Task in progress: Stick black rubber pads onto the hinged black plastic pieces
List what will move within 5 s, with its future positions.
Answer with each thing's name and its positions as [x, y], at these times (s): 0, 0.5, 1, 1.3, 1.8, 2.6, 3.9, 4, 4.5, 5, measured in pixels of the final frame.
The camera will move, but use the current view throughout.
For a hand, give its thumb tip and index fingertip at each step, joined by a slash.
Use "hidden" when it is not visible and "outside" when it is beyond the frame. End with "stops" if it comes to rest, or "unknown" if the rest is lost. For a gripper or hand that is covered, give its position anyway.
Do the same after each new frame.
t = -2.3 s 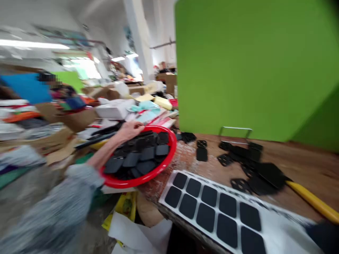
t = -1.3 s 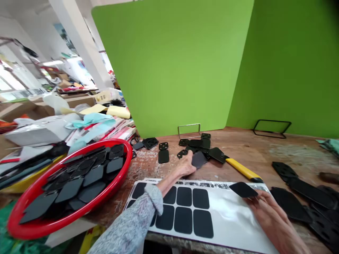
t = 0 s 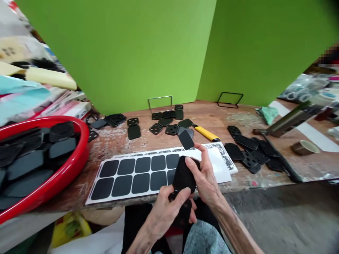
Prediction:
hinged black plastic piece: [183, 190] [158, 180] [159, 179] [160, 180] [161, 183] [163, 184] [160, 183] [156, 183] [113, 164] [62, 141]
black rubber pad: [186, 140] [199, 161] [190, 195] [176, 200] [168, 201] [165, 202] [163, 200] [160, 200] [113, 176] [62, 150]
left hand: [193, 188]/[194, 205] [148, 171]/[166, 175] [146, 171]/[162, 172] [147, 172]/[164, 173] [148, 174]/[165, 177] [148, 177]/[166, 175] [147, 176]/[162, 174] [146, 178]/[163, 177] unknown
right hand: [190, 159]/[193, 147] [204, 164]/[207, 155] [198, 195]/[196, 194] [184, 198]/[186, 207] [175, 195]/[176, 204] [173, 195]/[174, 203] [172, 196]/[174, 195] [170, 196]/[176, 189] unknown

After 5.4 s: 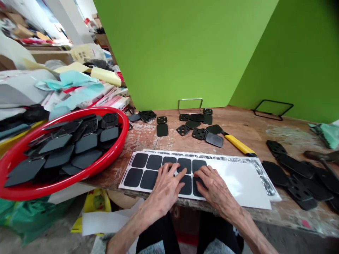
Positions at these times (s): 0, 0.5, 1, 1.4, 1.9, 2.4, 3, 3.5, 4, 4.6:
black rubber pad: [199, 187] [199, 186] [218, 128] [218, 126] [224, 147] [219, 155] [220, 172] [238, 208] [226, 206] [228, 205]
hinged black plastic piece: [207, 137] [207, 137] [207, 137] [209, 137] [203, 165] [201, 184] [183, 177] [185, 181] [183, 178] [183, 176]
left hand: [181, 182]/[187, 171] [180, 182]/[187, 171] [180, 179]/[187, 170] [190, 186]/[196, 173] [191, 165]/[197, 161] [194, 181]/[196, 185] [176, 166]/[195, 179] [186, 176]/[184, 173] [183, 175]/[181, 172] [182, 171]/[182, 168]
right hand: [201, 182]/[194, 179] [201, 181]/[194, 181] [217, 143]/[220, 127] [215, 145]/[220, 128] [219, 171]/[223, 150] [220, 163]/[222, 155] [232, 173]/[229, 167] [241, 202]/[236, 204] [236, 204]/[235, 204] [234, 203]/[232, 199]

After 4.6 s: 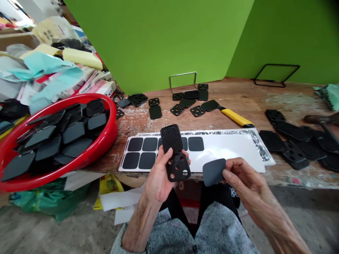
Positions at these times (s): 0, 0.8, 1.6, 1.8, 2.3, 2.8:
black rubber pad: [214, 172] [184, 177] [179, 175] [179, 176] [178, 175] [177, 175]
left hand: [173, 149]/[174, 146] [165, 148]/[184, 153] [165, 151]/[184, 153] [166, 151]/[183, 154] [165, 150]/[182, 155] [164, 150]/[181, 155]
right hand: [226, 172]/[225, 168] [197, 173]/[198, 183] [192, 172]/[191, 179] [191, 172]/[191, 178] [190, 171]/[188, 176] [188, 171]/[189, 177]

